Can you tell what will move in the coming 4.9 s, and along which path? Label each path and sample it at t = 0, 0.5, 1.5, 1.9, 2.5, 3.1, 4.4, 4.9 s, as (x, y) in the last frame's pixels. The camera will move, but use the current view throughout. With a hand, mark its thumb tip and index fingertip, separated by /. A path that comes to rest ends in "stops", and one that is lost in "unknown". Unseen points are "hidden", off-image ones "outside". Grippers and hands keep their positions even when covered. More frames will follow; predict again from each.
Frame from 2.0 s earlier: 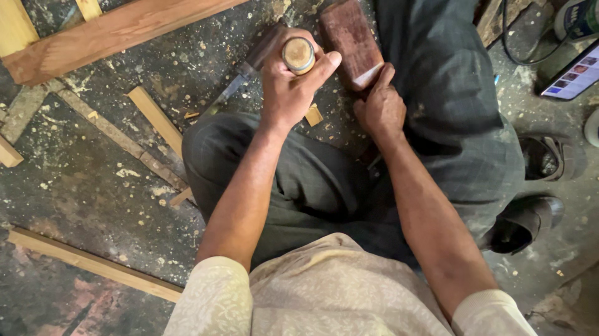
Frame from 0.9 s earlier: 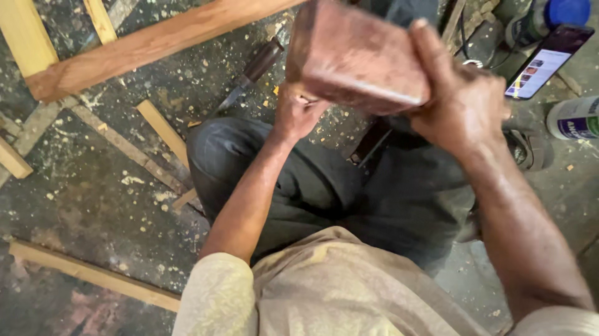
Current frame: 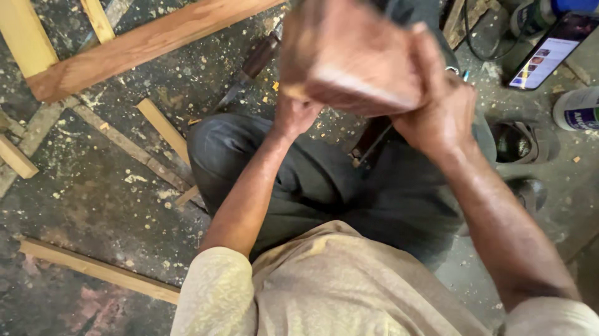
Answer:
reddish-brown wooden mallet: (356, 61) (351, 61) (342, 57) (345, 52) stops
chisel with light wooden handle: (311, 92) (310, 96) (275, 82) (289, 87) (381, 49) (372, 57) (321, 81) (302, 80)
light wooden slat with notched end: (187, 196) (187, 196) (187, 196) (187, 196) (296, 113) (293, 115) (183, 199) (196, 196)
left hand: (329, 91)/(322, 78) (330, 95)/(320, 75) (315, 79)/(302, 66) (327, 97)/(313, 78) (287, 109)/(286, 103) (291, 130)/(289, 118) (302, 121)/(293, 100) (332, 85)/(319, 82)
right hand: (391, 93)/(413, 28) (386, 98)/(408, 31) (353, 104)/(381, 53) (318, 121)/(318, 85) (377, 79)/(385, 78) (369, 87)/(376, 83) (333, 106)/(334, 92) (368, 84)/(377, 63)

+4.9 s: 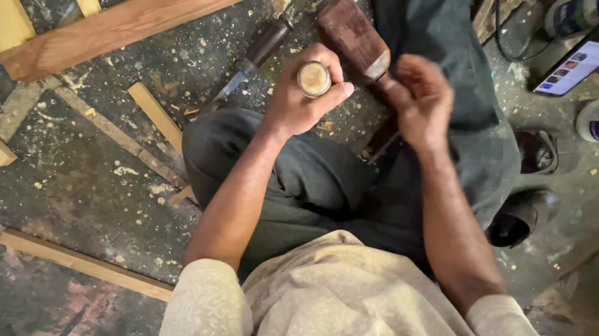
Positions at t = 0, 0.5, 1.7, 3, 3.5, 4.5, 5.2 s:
chisel with light wooden handle: (314, 79) (336, 92) hidden (333, 98) (332, 89) (331, 79) hidden
light wooden slat with notched end: (181, 196) (181, 196) (181, 196) (181, 196) (181, 196) (296, 81) (414, 148)
left hand: (347, 87)/(333, 84) (359, 104)/(349, 95) (288, 104)/(329, 36) (352, 107)/(350, 89) (332, 92)/(324, 63) (306, 86)/(300, 61) (447, 186)/(469, 154)
right hand: (387, 85)/(400, 62) (422, 60)/(431, 38) (320, 184)/(333, 71) (402, 182)/(396, 48) (265, 114)/(282, 11) (346, 109)/(359, 90) (351, 149)/(350, 122)

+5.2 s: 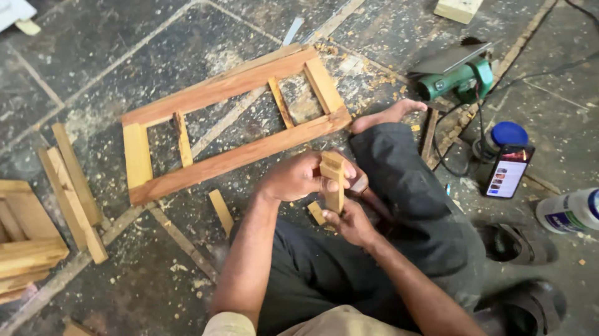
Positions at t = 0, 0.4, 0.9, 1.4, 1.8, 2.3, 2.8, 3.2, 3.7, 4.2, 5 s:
light wooden slat with notched end: (333, 182) (320, 201) (311, 185) (306, 185) (310, 184) (275, 173) (273, 207) (305, 220) (300, 216) (300, 214) (296, 217)
left hand: (341, 187)/(349, 173) (325, 171)/(325, 158) (314, 179)/(319, 163) (304, 169)/(299, 151) (302, 185)/(303, 167) (217, 164)/(211, 158) (207, 231)/(210, 237) (216, 273)/(214, 283) (233, 261)/(229, 245) (220, 259)/(228, 254) (239, 278)/(235, 262)
right hand: (324, 214)/(321, 199) (330, 231)/(325, 234) (335, 227)/(330, 218) (343, 228)/(337, 221) (350, 209)/(347, 200) (358, 190)/(357, 176) (324, 200)/(320, 190) (319, 216)/(316, 211) (314, 225)/(321, 200) (316, 224)/(324, 196) (308, 229)/(312, 208)

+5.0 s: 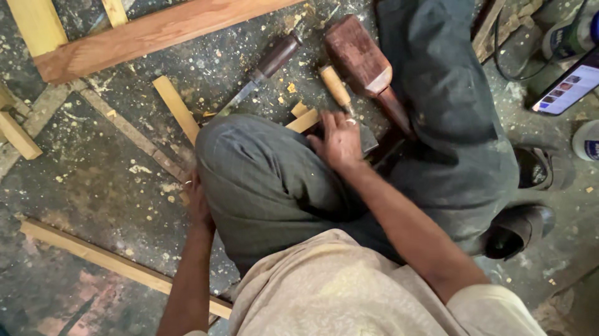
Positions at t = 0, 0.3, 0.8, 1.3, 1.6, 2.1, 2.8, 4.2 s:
chisel with light wooden handle: (340, 92) (340, 92) (336, 91) (333, 97) (332, 80) (333, 80) (337, 74) (341, 76)
light wooden slat with notched end: (301, 122) (302, 120) (306, 125) (196, 193) stops
left hand: (222, 184)/(215, 165) (219, 182)/(210, 162) (219, 190)/(215, 168) (314, 104)/(288, 43) (376, 100)/(358, 84) (370, 104)/(352, 97) (374, 106)/(361, 98) (372, 106)/(361, 98)
right hand: (313, 137)/(323, 111) (318, 130)/(330, 103) (344, 116)/(352, 101) (340, 123)/(334, 111) (368, 104)/(373, 83) (377, 107)/(386, 88) (377, 105)/(386, 89) (378, 111)/(391, 93)

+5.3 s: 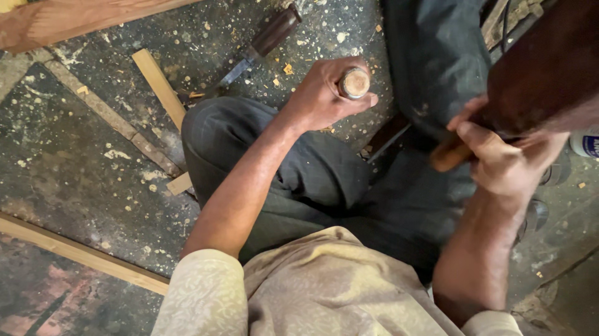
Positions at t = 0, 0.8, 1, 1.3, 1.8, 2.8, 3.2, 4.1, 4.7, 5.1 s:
reddish-brown wooden mallet: (538, 79) (429, 97) (582, 135) (385, 119) (522, 156) (510, 126) (504, 109) (544, 148) (513, 146) (509, 152)
chisel with light wooden handle: (354, 83) (344, 100) (347, 93) (353, 88) (365, 78) (373, 83) (367, 89) (337, 74) (340, 88) (342, 99)
left hand: (376, 100)/(363, 87) (372, 109)/(372, 95) (369, 110)/(353, 98) (368, 113)/(363, 99) (387, 97)/(371, 86) (385, 100)/(374, 89) (383, 102)/(379, 82) (367, 90)/(350, 87) (362, 100)/(347, 93) (364, 111)/(349, 104)
right hand: (472, 125)/(482, 112) (465, 117)/(519, 72) (522, 133)/(558, 110) (444, 131)/(483, 83) (476, 194)/(553, 170) (482, 185)/(569, 163) (443, 147)/(513, 101) (484, 196)/(565, 174) (467, 199)/(538, 173) (464, 199)/(537, 172)

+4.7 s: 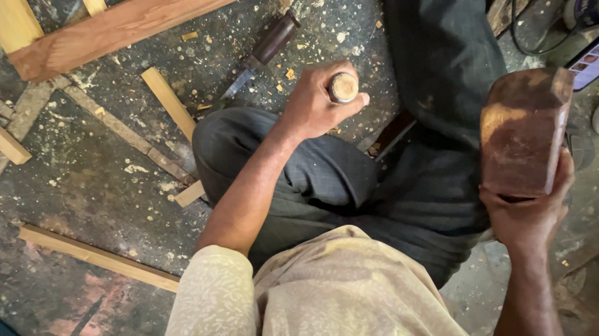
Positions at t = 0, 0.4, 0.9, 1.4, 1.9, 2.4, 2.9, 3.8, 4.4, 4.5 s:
reddish-brown wooden mallet: (524, 133) (519, 137) (576, 139) (380, 88) (553, 122) (525, 144) (522, 143) (411, 81) (408, 74) (452, 70)
chisel with light wooden handle: (343, 88) (345, 99) (335, 95) (336, 77) (336, 58) (362, 73) (370, 90) hidden hidden (358, 85)
left hand: (365, 97)/(349, 92) (369, 108)/(353, 103) (357, 109)/(343, 102) (357, 109)/(344, 98) (367, 59)/(350, 60) (384, 85)/(365, 77) (389, 99)/(373, 89) (377, 104)/(376, 80) (376, 100)/(372, 84) (372, 97)/(367, 82)
right hand: (485, 190)/(561, 159) (482, 191)/(560, 158) (503, 188)/(579, 166) (431, 124)/(490, 60) (506, 171)/(593, 146) (484, 189)/(562, 162) (482, 187)/(557, 161) (442, 124)/(486, 72) (446, 127)/(492, 67) (455, 133)/(520, 75)

